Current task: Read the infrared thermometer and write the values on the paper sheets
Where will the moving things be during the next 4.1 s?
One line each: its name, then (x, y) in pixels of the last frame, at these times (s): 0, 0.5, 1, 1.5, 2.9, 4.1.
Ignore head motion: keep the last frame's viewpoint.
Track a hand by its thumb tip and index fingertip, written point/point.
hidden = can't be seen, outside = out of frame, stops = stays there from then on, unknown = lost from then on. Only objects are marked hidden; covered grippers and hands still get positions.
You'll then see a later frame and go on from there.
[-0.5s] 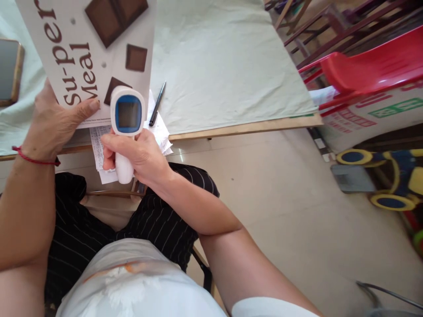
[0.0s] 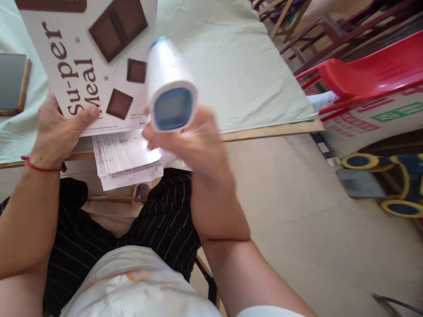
white Super Meal box: (99, 57) (57, 27) (58, 43) (66, 54) stops
white and blue infrared thermometer: (169, 95) (206, 90) (207, 99) stops
black pen: (156, 109) (156, 109) (156, 109) (181, 82) (158, 113) (162, 110)
left hand: (109, 115)/(89, 89) (82, 100)/(39, 56) (83, 125)/(57, 80) (99, 125)/(92, 122) (123, 149)/(122, 132) (123, 147)/(122, 131)
right hand: (140, 125)/(147, 122) (201, 106)/(202, 101) (162, 104)/(169, 96) (179, 86)/(169, 73) (128, 122)/(128, 123) (132, 120)/(131, 123)

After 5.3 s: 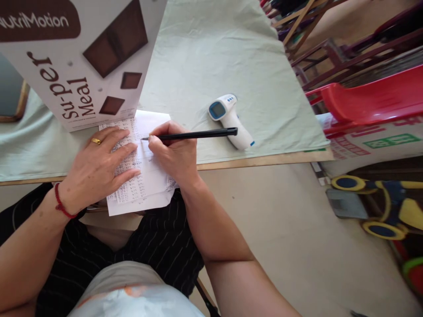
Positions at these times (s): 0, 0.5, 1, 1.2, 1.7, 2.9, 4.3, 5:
white Super Meal box: (83, 57) (83, 57) (82, 40) (81, 31) (112, 59) (111, 84) (115, 92) (116, 93)
white and blue infrared thermometer: (230, 119) (230, 119) (230, 119) (230, 119) (230, 119) (161, 184) (147, 201) (148, 205)
black pen: (191, 135) (170, 136) (161, 132) (161, 134) hidden (193, 144) stops
left hand: (135, 166)/(135, 148) (117, 146)/(114, 146) unknown
right hand: (153, 139)/(152, 143) (178, 125)/(164, 110) (149, 152)/(149, 129) (151, 150)/(149, 126) (152, 149)/(151, 121) (134, 205)/(133, 188) (113, 225)/(118, 206) (111, 226)/(119, 205)

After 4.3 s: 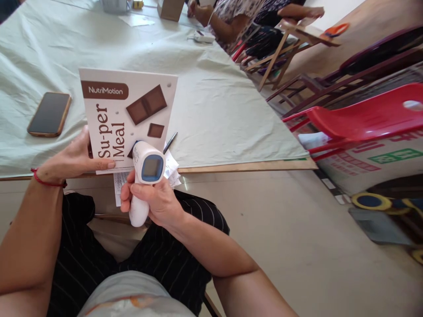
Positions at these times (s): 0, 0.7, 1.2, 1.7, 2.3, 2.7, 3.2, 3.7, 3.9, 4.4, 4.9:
white Super Meal box: (128, 117) (129, 118) (127, 118) (108, 94) (98, 94) stops
white and blue infrared thermometer: (145, 176) (146, 176) (225, 120) (213, 137) stops
black pen: (170, 143) (170, 143) (170, 143) (170, 143) (192, 133) (169, 132) (166, 139) (166, 141) (167, 140) stops
left hand: (123, 164)/(118, 137) (121, 164)/(119, 136) (119, 164)/(120, 134) (117, 143)/(98, 120) (101, 136)/(71, 106) (139, 166)/(137, 156) stops
right hand: (125, 188)/(127, 185) (124, 188)/(128, 185) (200, 137)/(207, 133) (182, 140)/(174, 133) (179, 134)/(175, 135) (152, 147)/(153, 146) (147, 148)/(149, 151) stops

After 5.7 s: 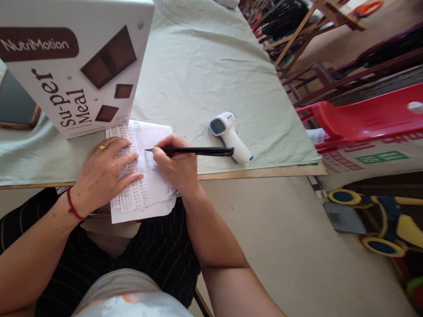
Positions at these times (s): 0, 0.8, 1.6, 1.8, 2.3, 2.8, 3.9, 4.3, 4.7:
white Super Meal box: (79, 66) (71, 60) (90, 91) (91, 92) (96, 96) (101, 98) (100, 109) stops
white and blue infrared thermometer: (229, 136) (229, 136) (229, 136) (224, 136) (235, 169) (111, 202) (97, 189) stops
black pen: (190, 151) (165, 150) (165, 132) stops
left hand: (142, 172)/(138, 158) (83, 128)/(31, 71) (79, 130)/(76, 116) (78, 133)/(77, 121) (76, 136)/(79, 124) (77, 143)/(78, 115) (80, 149)/(76, 122) stops
right hand: (156, 150)/(158, 154) (172, 140)/(157, 127) (188, 144)/(190, 123) (213, 144)/(219, 138) (200, 197)/(179, 177) (84, 215)/(104, 200) (68, 204)/(84, 198) (73, 208)/(87, 209) (73, 207)/(82, 226)

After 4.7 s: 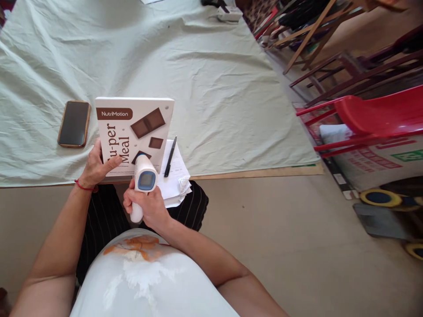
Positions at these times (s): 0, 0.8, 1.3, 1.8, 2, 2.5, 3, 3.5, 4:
white Super Meal box: (133, 135) (133, 135) (133, 134) (133, 134) (133, 134) (123, 116) (120, 100) (129, 91) (129, 91)
white and blue infrared thermometer: (143, 183) (144, 184) (144, 184) (211, 146) (218, 140) (220, 146) stops
black pen: (171, 157) (171, 157) (171, 157) (171, 157) (171, 157) (167, 159) (183, 169) (193, 164) (206, 149)
stack of written paper sheets: (171, 179) (171, 179) (171, 179) (171, 179) (171, 179) (171, 179) (171, 179) (164, 173) (158, 171)
left hand: (122, 160)/(115, 142) (122, 160)/(114, 143) (122, 159)/(114, 142) (123, 159)/(115, 138) (123, 158)/(116, 137) (116, 142)/(105, 127) (119, 128)/(102, 111) (156, 167)/(150, 145) (159, 181)/(152, 160)
right hand: (125, 193)/(129, 203) (124, 193)/(129, 200) (123, 194)/(129, 197) (195, 162)/(199, 150) (209, 150)/(215, 144) (171, 152)/(165, 154) (178, 157)/(171, 158) (175, 157)/(170, 156) (163, 134)/(163, 138)

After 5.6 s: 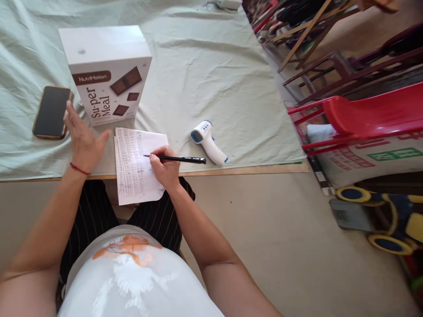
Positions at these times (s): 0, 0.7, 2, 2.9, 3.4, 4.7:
black pen: (175, 158) (169, 150) (155, 152) (157, 152) (158, 152) (162, 153)
right hand: (153, 156)/(152, 160) (145, 149)/(146, 152) (138, 152)/(140, 155) (139, 152)/(142, 156) (142, 152)/(142, 155) (146, 149)/(144, 151)

